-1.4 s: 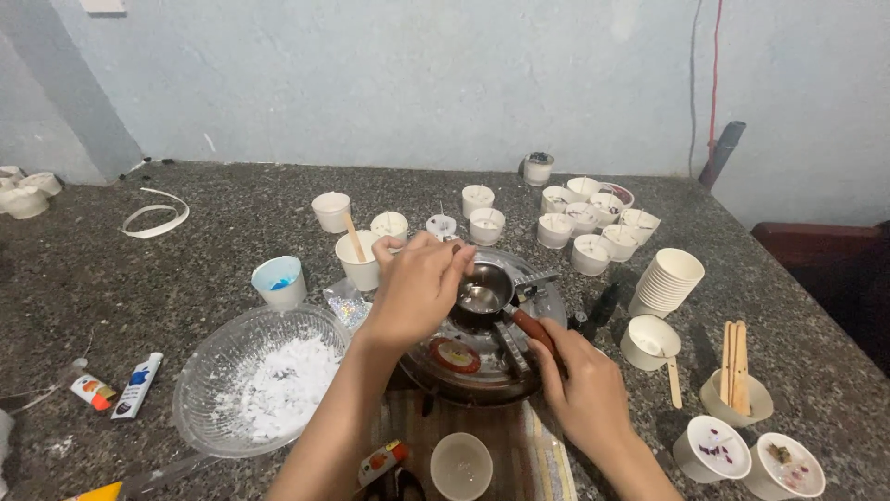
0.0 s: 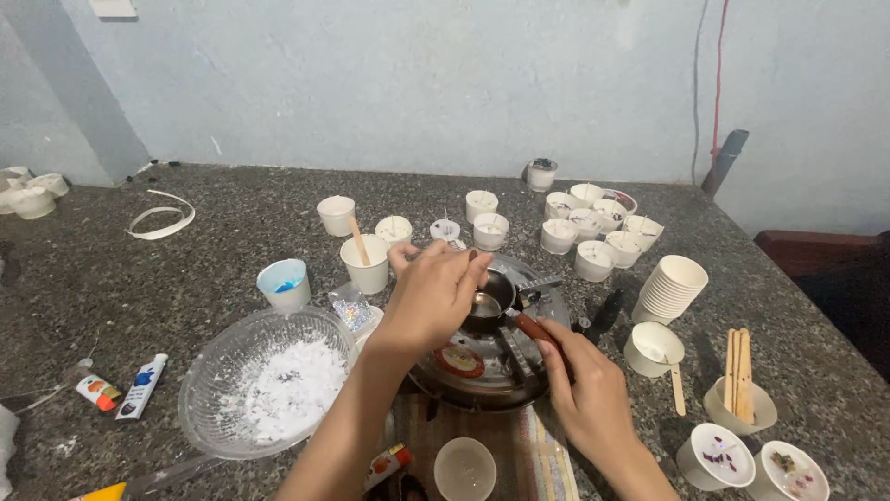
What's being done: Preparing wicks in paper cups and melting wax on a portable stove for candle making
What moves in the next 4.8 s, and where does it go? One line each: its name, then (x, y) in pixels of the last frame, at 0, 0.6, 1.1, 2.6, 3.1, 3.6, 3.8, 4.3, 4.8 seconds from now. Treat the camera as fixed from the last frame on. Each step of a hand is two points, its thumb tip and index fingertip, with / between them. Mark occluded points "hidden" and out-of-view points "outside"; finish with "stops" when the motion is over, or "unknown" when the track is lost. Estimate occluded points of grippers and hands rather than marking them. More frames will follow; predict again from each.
small metal saucepan with wooden handle: (489, 299) (489, 297) (480, 294) (472, 291) (471, 293) (472, 293) (472, 295) (471, 298) (485, 286)
metal spoon: (477, 298) (473, 295) (430, 279) stops
left hand: (486, 259)/(479, 291) (478, 251)/(489, 282) (357, 256)/(357, 291) (332, 290)/(334, 295) (347, 312)/(350, 298) (362, 324)/(357, 316) (361, 326)/(356, 314) (378, 321)/(354, 306) (442, 327)/(452, 333)
right hand: (545, 349)/(542, 321) (543, 348)/(539, 321) (542, 347)/(540, 317) (541, 352)/(540, 325) (539, 354)/(538, 327) (536, 351)/(544, 323) (540, 351)/(547, 324) (519, 379)/(525, 337) (584, 340)/(589, 315)

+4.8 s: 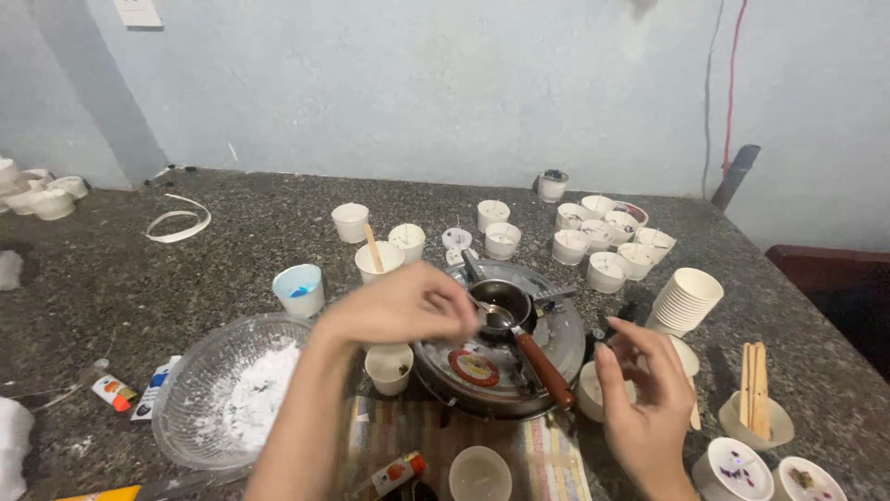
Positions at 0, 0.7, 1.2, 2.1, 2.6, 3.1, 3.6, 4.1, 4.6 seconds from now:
white candle wick with metal tab: hidden (552, 355) (559, 348) (572, 343) (575, 347) (572, 351) stops
left hand: (462, 334)/(472, 340) (546, 363)/(542, 363) (542, 338)/(543, 350) (560, 342)/(557, 350) (554, 344)/(555, 352) (559, 353)/(555, 358) (553, 352)/(553, 363) (555, 353)/(549, 362) (545, 350)/(550, 363)
right hand: (604, 349)/(609, 325) (560, 356)/(560, 318) (577, 353)/(580, 323) (585, 365)/(575, 316) (585, 363)/(570, 321) (584, 362)/(572, 329) stops

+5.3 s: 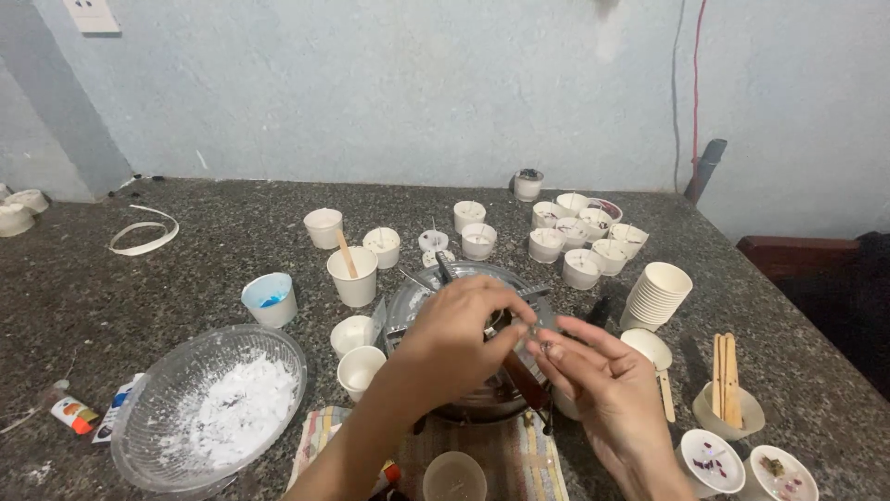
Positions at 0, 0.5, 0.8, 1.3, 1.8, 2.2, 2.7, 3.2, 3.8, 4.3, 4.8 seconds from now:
white candle wick with metal tab: (540, 342) (553, 342) (551, 337) (548, 336) (545, 341) (547, 347) (561, 331) (567, 333) (579, 329) (578, 331) (599, 333)
left hand: (524, 328)/(531, 323) (537, 333)/(538, 352) (536, 329)/(512, 360) (540, 339)/(542, 351) (537, 343)/(577, 337) (536, 346)/(548, 349) (537, 342)/(557, 338) (550, 341)/(576, 333) (565, 340)/(571, 336) (554, 350)/(561, 363) (475, 288)/(472, 272)
right hand: (555, 352)/(556, 322) (560, 351)/(587, 310) (554, 348)/(580, 299) (561, 345)/(575, 303) (553, 351)/(570, 309) (558, 354)/(562, 320) (561, 347)/(565, 322) (570, 339)/(564, 322) (580, 344)/(575, 334) (584, 347)/(583, 336) (604, 344)/(597, 337)

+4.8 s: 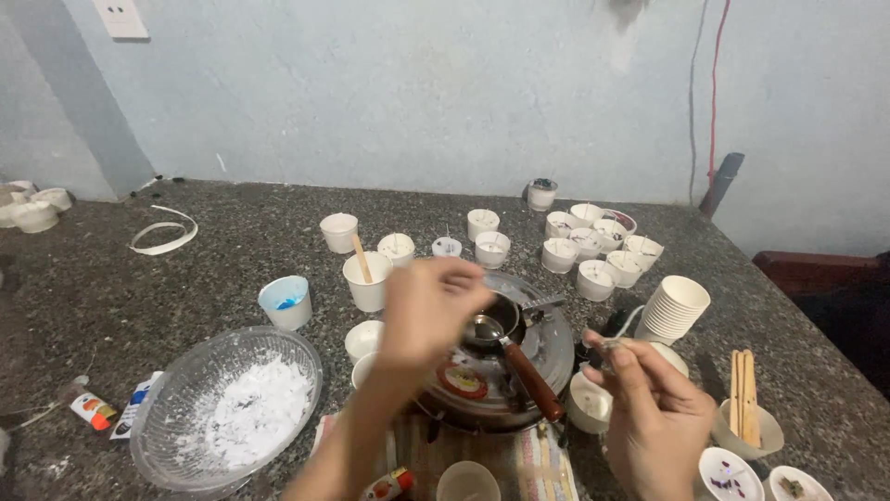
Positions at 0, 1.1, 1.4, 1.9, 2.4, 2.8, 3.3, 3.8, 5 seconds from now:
white candle wick with metal tab: (613, 341) (583, 334) (580, 335) (579, 336) (576, 337) (571, 338) (562, 342) (557, 349) (567, 362)
left hand: (490, 292)/(487, 277) (348, 325)/(372, 330) (346, 322)/(374, 331) (346, 319)/(367, 318) (336, 322)/(365, 324) (512, 296)/(516, 291) (549, 332)/(557, 334) (541, 340)/(547, 342) (554, 350)/(551, 358)
right hand: (618, 352)/(612, 345) (591, 343)/(584, 324) (589, 342)/(581, 324) (586, 342)/(579, 325) (584, 343)/(575, 325) (579, 345)/(564, 325) (571, 356)/(554, 326) (567, 361)/(549, 332) (570, 374)/(559, 346)

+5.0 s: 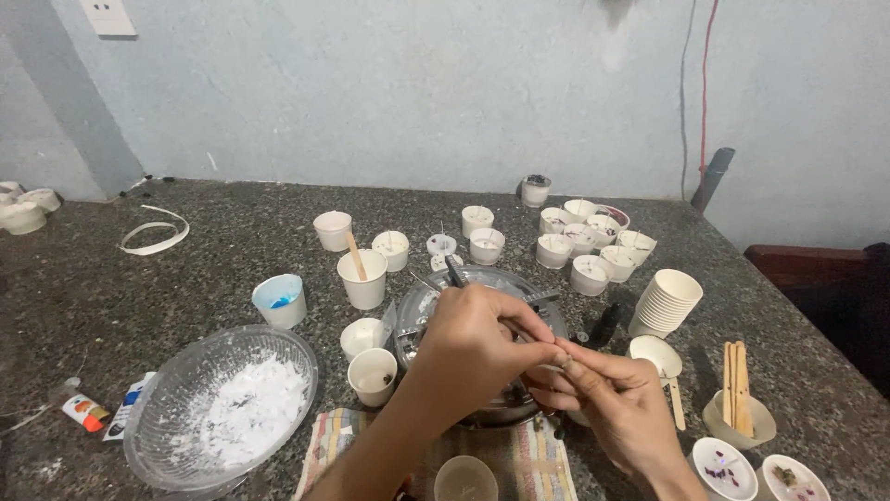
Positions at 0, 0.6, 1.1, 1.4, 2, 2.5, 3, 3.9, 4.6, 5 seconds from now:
white candle wick with metal tab: (565, 358) (574, 351) (580, 349) (590, 344) (577, 340) (582, 360) (574, 358) (583, 345) (591, 344) (582, 342)
left hand: (552, 345)/(549, 352) (566, 342)/(568, 348) (580, 348)/(568, 356) (578, 350)/(573, 361) (583, 361)/(561, 342) (586, 374)/(562, 361) (587, 365)/(553, 358) (553, 333)/(558, 349) (580, 344)/(583, 339) (568, 328)/(555, 349)
right hand: (568, 370)/(557, 342) (583, 363)/(575, 340) (584, 360)/(586, 343) (584, 360)/(584, 343) (600, 349)/(583, 337) (596, 350)/(568, 345) (580, 363)/(569, 351) (590, 354)/(578, 331) (596, 358)/(591, 335) (586, 355)/(575, 332)

